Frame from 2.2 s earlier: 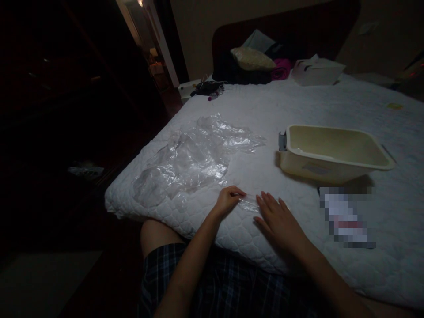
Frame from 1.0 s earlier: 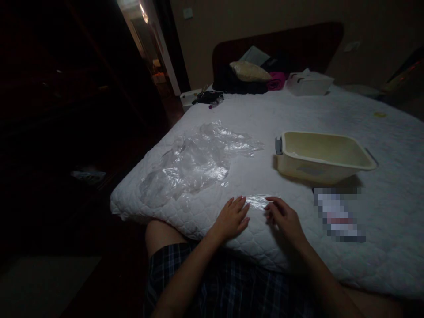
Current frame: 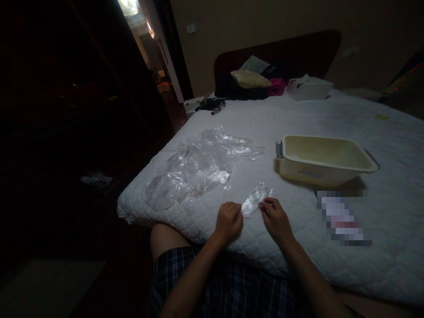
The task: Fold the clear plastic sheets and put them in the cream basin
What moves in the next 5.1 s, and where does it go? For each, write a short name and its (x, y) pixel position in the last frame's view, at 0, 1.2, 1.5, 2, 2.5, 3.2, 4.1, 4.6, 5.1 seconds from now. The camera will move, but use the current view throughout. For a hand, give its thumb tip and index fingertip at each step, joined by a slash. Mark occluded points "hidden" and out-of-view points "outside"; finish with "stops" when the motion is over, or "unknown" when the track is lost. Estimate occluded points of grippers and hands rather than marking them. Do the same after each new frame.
clear plastic sheet: (256, 200) (255, 209) (254, 208) (256, 198) (254, 198) (252, 198) (252, 198) (254, 200) (262, 202)
left hand: (240, 214)/(243, 207) (248, 207)/(250, 204) (248, 205)/(249, 203) (249, 203)/(248, 206) (248, 199)/(248, 204) (247, 203)/(249, 205) (248, 204)/(251, 199) (250, 208)/(251, 198) (255, 198)/(254, 199)
right hand: (263, 208)/(258, 204) (264, 208)/(259, 203) (261, 213)/(259, 204) (260, 204)/(260, 208) (260, 201)/(262, 198) (256, 193)/(255, 190) (265, 199)/(264, 190) (263, 204)/(259, 198) (271, 197)/(268, 194)

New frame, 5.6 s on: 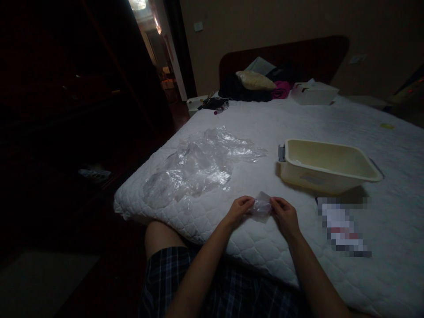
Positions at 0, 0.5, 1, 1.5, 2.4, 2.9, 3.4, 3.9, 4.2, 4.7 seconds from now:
clear plastic sheet: (262, 206) (262, 205) (263, 203) (327, 161) (297, 166) hidden hidden hidden hidden hidden
clear plastic sheet: hidden hidden hidden hidden hidden hidden hidden (217, 175) (217, 177) (226, 174)
left hand: (255, 201)/(255, 203) (255, 204)/(253, 203) (256, 203)/(255, 203) (255, 200)/(253, 205) (252, 197)/(252, 205) (252, 195)/(252, 204) (241, 191)/(245, 195) (240, 191)/(246, 191) (240, 190)/(248, 190) (238, 191)/(244, 193)
right hand: (270, 200)/(268, 201) (270, 200)/(268, 197) (271, 198)/(269, 200) (335, 152)/(335, 156) (295, 164)/(293, 160) (292, 165)/(286, 164) (275, 154)/(270, 151) (227, 175)/(226, 173) (228, 180)/(227, 182) (240, 163)/(242, 166)

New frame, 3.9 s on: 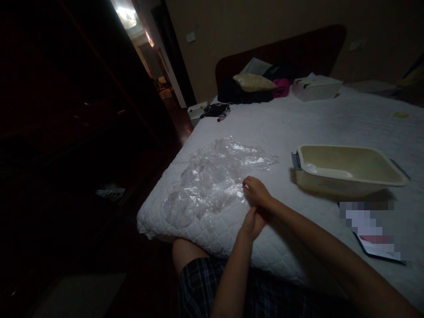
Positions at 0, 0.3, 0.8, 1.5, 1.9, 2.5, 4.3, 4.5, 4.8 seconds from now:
clear plastic sheet: (233, 188) (233, 189) (244, 189) (262, 203) (274, 211) (282, 217) (278, 224) (279, 221) (281, 218)
left hand: (259, 204)/(265, 202) (259, 202)/(267, 201) (257, 203)/(264, 205) (266, 210)/(266, 208) (259, 204)/(264, 207) (261, 205)/(264, 204) (257, 193)/(257, 197) (258, 197)/(255, 193) (265, 213)/(267, 207)
right hand: (244, 188)/(242, 185) (245, 192)/(244, 194) (257, 177)/(259, 178) (273, 198)/(274, 198) (286, 199)/(284, 202) (300, 205)/(299, 201) (286, 197)/(287, 190) (285, 193)/(287, 183) (286, 190)/(289, 183)

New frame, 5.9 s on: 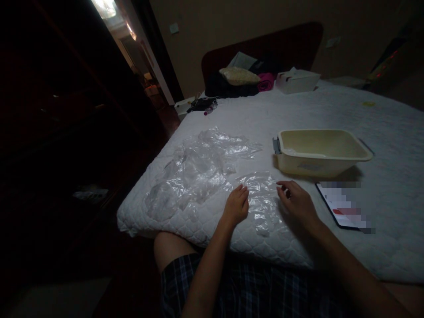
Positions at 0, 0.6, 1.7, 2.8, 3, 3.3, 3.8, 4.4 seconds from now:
clear plastic sheet: (264, 201) (264, 197) (261, 192) stops
left hand: (246, 201)/(251, 192) (246, 202)/(249, 193) (248, 207)/(247, 195) (252, 212)/(251, 204) (251, 211)/(251, 202) (249, 210)/(251, 201) (246, 210)/(253, 203) (247, 211)/(253, 205)
right hand: (279, 189)/(277, 184) (270, 197)/(267, 195) (261, 196)/(259, 193) (258, 194)/(256, 196) (261, 197)/(257, 194) (268, 216)/(259, 211) (266, 221)/(258, 217) (259, 197)/(255, 190)

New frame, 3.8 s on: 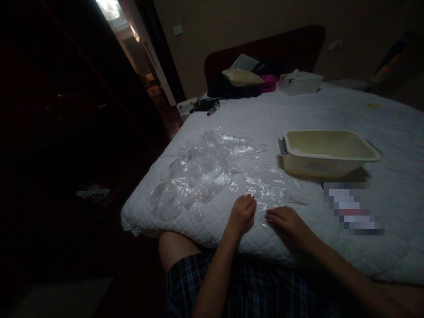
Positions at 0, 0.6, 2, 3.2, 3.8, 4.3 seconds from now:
left hand: (253, 210)/(259, 203) (253, 211)/(259, 205) (254, 210)/(261, 203) (266, 219)/(272, 209) stops
right hand: (273, 222)/(265, 217) (266, 197)/(262, 190) (280, 193)/(275, 190) (291, 221)/(280, 218) (291, 217)/(280, 214) (286, 216)/(278, 209)

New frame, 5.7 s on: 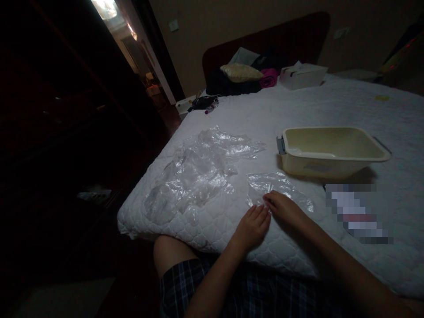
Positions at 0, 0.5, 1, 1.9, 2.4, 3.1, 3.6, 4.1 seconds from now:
left hand: (265, 223)/(271, 216) (273, 224)/(278, 219) (276, 223)/(281, 214) (280, 225)/(284, 218) (280, 226)/(285, 219) (287, 219)/(291, 216) stops
right hand: (268, 201)/(264, 201) (306, 209)/(298, 203) (301, 215)/(289, 211) (288, 204)/(284, 200) (282, 208)/(275, 206) (322, 212)/(319, 205) (312, 204)/(314, 206) (307, 190)/(300, 193)

